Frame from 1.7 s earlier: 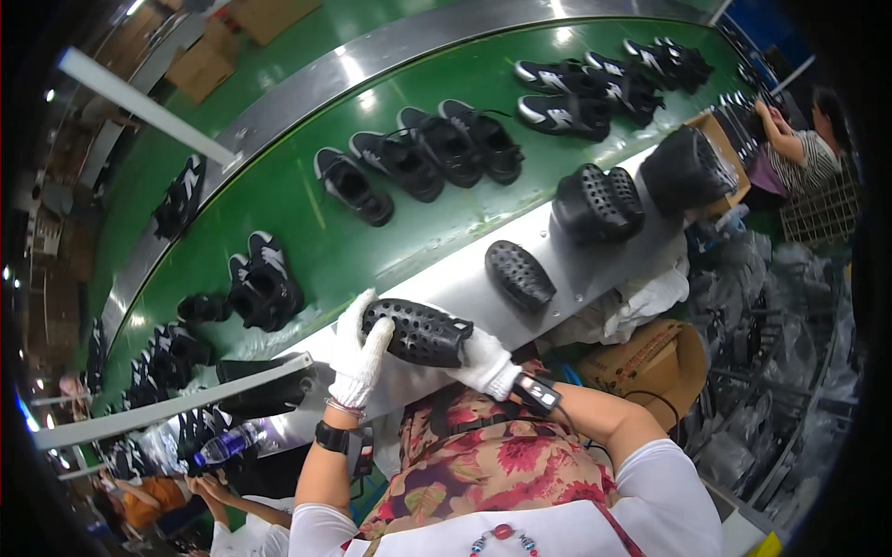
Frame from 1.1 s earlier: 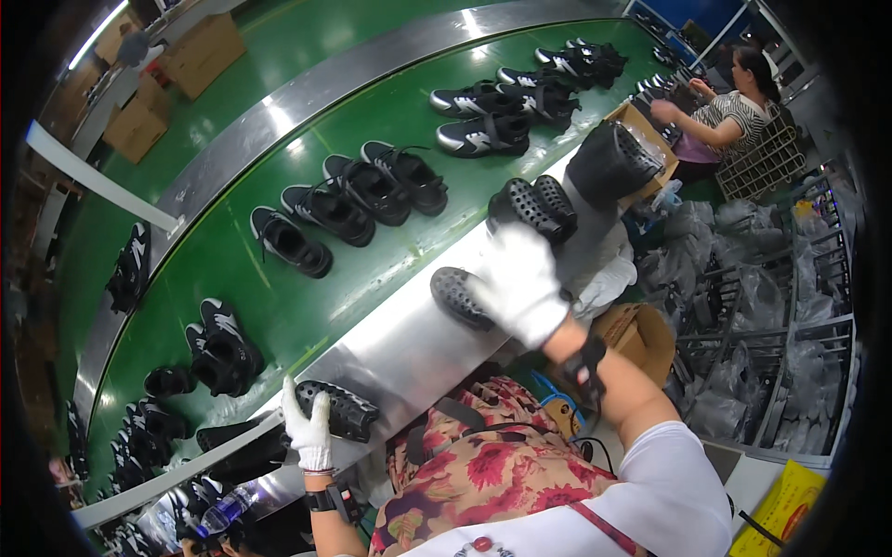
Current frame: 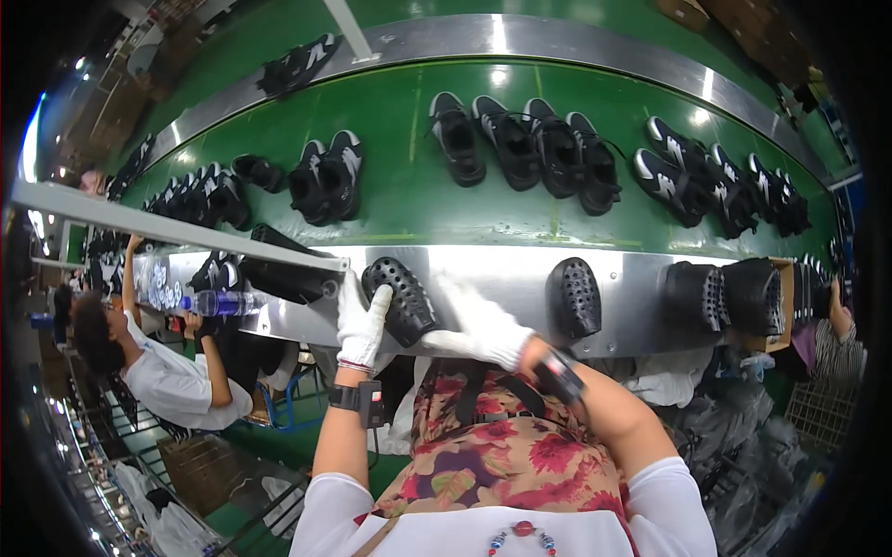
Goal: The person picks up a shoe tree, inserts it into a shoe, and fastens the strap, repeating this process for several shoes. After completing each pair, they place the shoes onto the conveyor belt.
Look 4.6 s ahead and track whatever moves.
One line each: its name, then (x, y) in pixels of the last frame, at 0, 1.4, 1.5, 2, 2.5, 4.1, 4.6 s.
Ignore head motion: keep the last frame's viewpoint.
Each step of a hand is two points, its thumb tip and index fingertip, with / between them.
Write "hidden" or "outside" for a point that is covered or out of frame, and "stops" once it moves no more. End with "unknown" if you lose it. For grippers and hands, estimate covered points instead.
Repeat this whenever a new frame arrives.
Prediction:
black sneaker with strap: (456, 138) (456, 138) (456, 138) (456, 138) (456, 138) (497, 286) (490, 309)
black sneaker with strap: (506, 142) (506, 142) (506, 142) (506, 142) (506, 142) (547, 287) (531, 297)
black sneaker with strap: (553, 148) (553, 148) (553, 148) (553, 148) (553, 148) (636, 175) hidden
black sneaker with strap: (592, 162) (592, 162) (592, 162) (592, 162) (592, 162) (667, 190) hidden
stack of black shoe trees: (399, 298) (352, 291) stops
stack of black shoe trees: hidden (422, 293) (410, 293) (394, 287) hidden (399, 301) (399, 301)
stack of black shoe trees: (576, 297) (576, 297) (576, 297) (582, 293) (593, 295) (600, 297) (600, 297)
left hand: (387, 291)/(349, 269) (421, 321)/(392, 304) (411, 322)/(391, 308) (436, 325)/(424, 299) (475, 181)/(475, 152) (517, 362)/(528, 339) (451, 443)/(443, 434)
right hand: (438, 339)/(451, 276) (429, 336)/(442, 287) (420, 331)/(433, 288) (587, 324)/(589, 291) (590, 335)/(592, 302) (662, 211)/(671, 201) (603, 291)/(599, 259)

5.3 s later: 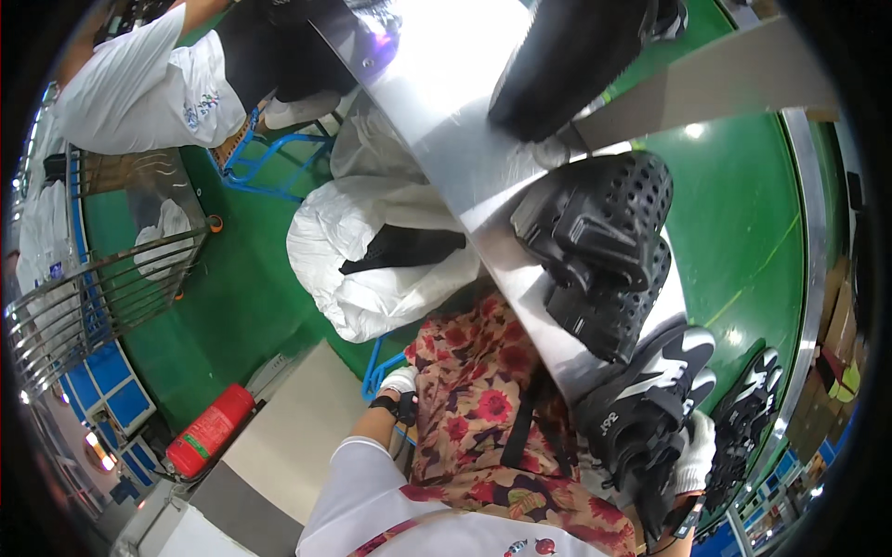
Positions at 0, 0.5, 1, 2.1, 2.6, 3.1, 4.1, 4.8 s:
black sneaker with strap: (676, 425) (676, 425) (676, 425) hidden hidden hidden (674, 400) (685, 384)
stack of black shoe trees: (592, 213) (592, 213) (592, 213) (592, 213) (592, 213) (592, 213) (592, 213) (618, 165)
stack of black shoe trees: (613, 304) (613, 304) (613, 304) (613, 304) (613, 304) (613, 304) (613, 304) (631, 271)
left hand: (415, 380)/(418, 374) (407, 367)/(404, 361) (389, 343)/(386, 333) (421, 315)/(420, 309) (423, 338)/(417, 341) (415, 342)/(410, 346) (585, 460)/(623, 445) (606, 226)/(616, 143)
right hand: (686, 432)/(696, 414) (674, 428)/(683, 413) (682, 485)/(693, 475) unknown

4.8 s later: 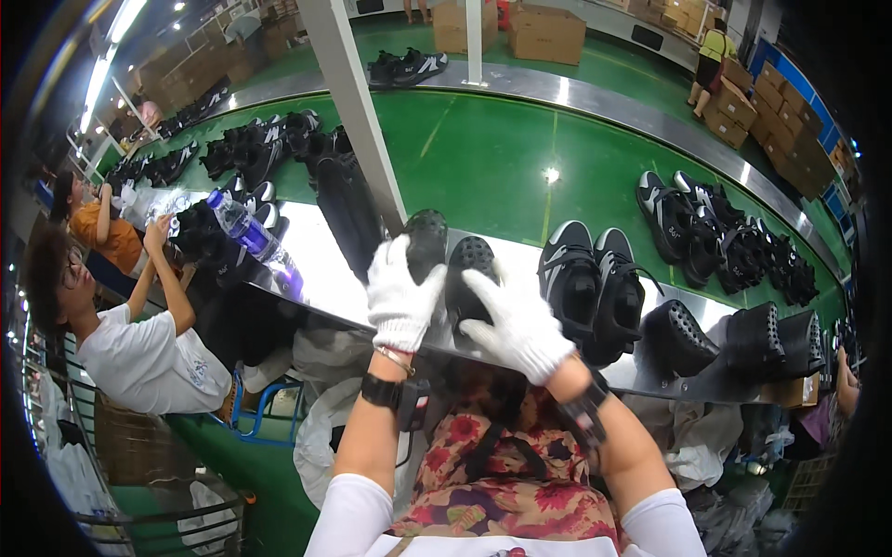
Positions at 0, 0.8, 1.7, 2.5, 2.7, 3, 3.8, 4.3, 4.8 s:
black sneaker with strap: (570, 283) (570, 283) (570, 283) (564, 284) (544, 288) (545, 294) (537, 290) stops
stack of black shoe trees: (422, 246) (394, 272) stops
stack of black shoe trees: (471, 278) (445, 287) (450, 296) stops
black perforated shoe tree: hidden hidden (517, 332) (594, 353) (573, 325) hidden hidden hidden hidden
left hand: (439, 274)/(403, 238) (448, 339)/(416, 307) (513, 326)/(492, 311) (567, 309)/(570, 291) (560, 307)/(564, 292) (557, 297)/(564, 277) (552, 293)/(561, 279) (552, 320)/(557, 302) (539, 340)/(554, 309)
right hand: (480, 326)/(479, 279) (481, 315)/(481, 281) (522, 385)/(551, 323) (607, 363)/(626, 338) (565, 323)/(591, 297) (557, 309)/(581, 277) (543, 317)/(570, 289) (547, 329)/(562, 300) (573, 303)/(558, 294)

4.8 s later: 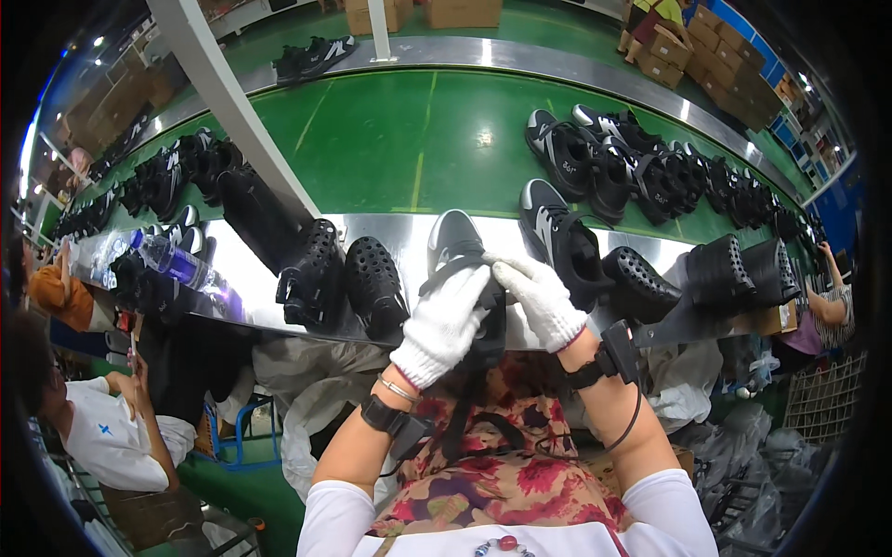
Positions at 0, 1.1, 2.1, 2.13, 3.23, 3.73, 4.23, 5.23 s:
black sneaker with strap: (563, 242) (563, 242) (563, 242) (563, 242) (563, 242) (557, 233) (544, 224) (534, 256)
black perforated shoe tree: hidden hidden hidden hidden (647, 316) (633, 296) hidden hidden
left hand: (473, 313)/(481, 278) (437, 272)/(434, 231) (624, 332)/(625, 292) (624, 329)/(621, 289) (655, 325)/(650, 312) (564, 253)/(554, 239) (557, 254)/(549, 245) (538, 290)/(534, 264)
right hand: (501, 269)/(485, 261) (674, 299)/(678, 276) (650, 323)/(657, 294) (651, 322)/(658, 292) (641, 362)/(662, 319) (655, 316)/(646, 285) (564, 273)/(572, 246) (575, 253)/(573, 251)

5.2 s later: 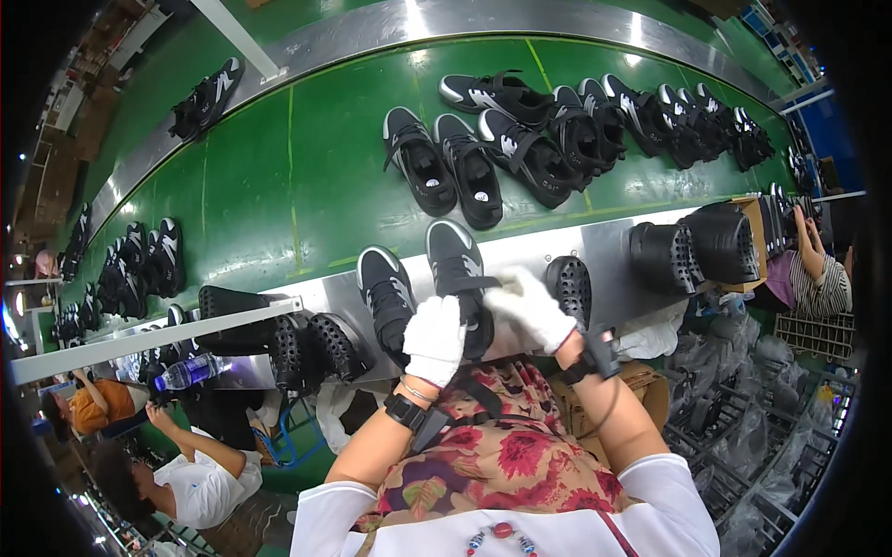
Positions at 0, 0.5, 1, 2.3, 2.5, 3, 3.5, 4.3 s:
black sneaker with strap: (386, 299) (386, 299) (392, 302) (255, 230) stops
black sneaker with strap: (459, 281) (458, 285) (448, 297) (309, 216) stops
black sneaker with strap: (420, 160) (420, 160) (420, 160) (400, 266) (395, 261) stops
black sneaker with strap: (468, 171) (468, 171) (468, 171) (468, 171) (447, 263) (453, 260) (447, 255) (455, 258)
black perforated shoe tree: hidden hidden hidden hidden hidden (508, 325) (491, 326) (472, 304)
left hand: (462, 323)/(454, 304) (456, 322)/(448, 305) (433, 361)/(416, 352) (427, 342)/(419, 325) (469, 347)/(466, 321) (483, 363)/(472, 289) (458, 311)/(453, 287) (464, 288)/(463, 273)
right hand: (489, 291)/(494, 272) (486, 302)/(489, 301) (464, 325)/(479, 304) (581, 332)/(586, 318) (575, 335)/(573, 320) (540, 367)/(543, 350) (494, 361)/(509, 326) (486, 320)/(495, 308)

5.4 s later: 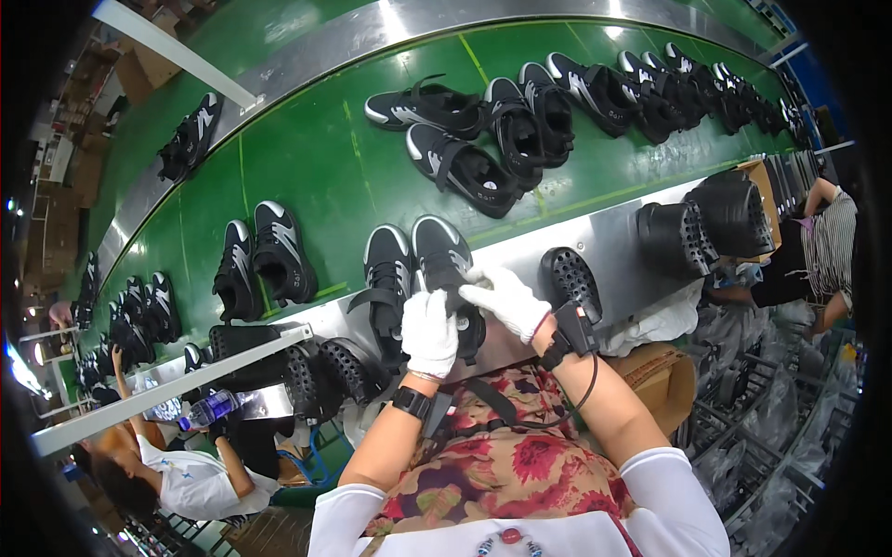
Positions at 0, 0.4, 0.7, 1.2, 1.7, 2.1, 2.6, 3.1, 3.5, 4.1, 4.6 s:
black sneaker with strap: (386, 285) (386, 285) (386, 285) (380, 300) (392, 297) (392, 297) (394, 288) (410, 289) (404, 296) (415, 307) (420, 305)
black sneaker with strap: (447, 276) (450, 282) (448, 281) (457, 271) (471, 262) stops
black perforated shoe tree: hidden hidden hidden hidden hidden (350, 390) (478, 349) (448, 325) hidden hidden hidden
left hand: (448, 313)/(441, 288) (441, 315)/(444, 295) (443, 309)/(429, 289) (399, 371)/(381, 354) (364, 395)/(354, 386) (346, 409)/(339, 394) (408, 329)/(391, 304) (431, 313)/(423, 298) (428, 330)/(422, 312) (396, 340)/(380, 333) (416, 336)/(402, 329)
right hand: (467, 290)/(468, 282) (484, 278)/(486, 274) (476, 299)/(482, 297) (474, 300)/(468, 280) (381, 394)/(375, 371) (392, 423)/(389, 385) (489, 369)/(493, 329) (450, 339)/(461, 311) (436, 322)/(444, 295) (436, 308)/(428, 296) (441, 311)/(433, 295)

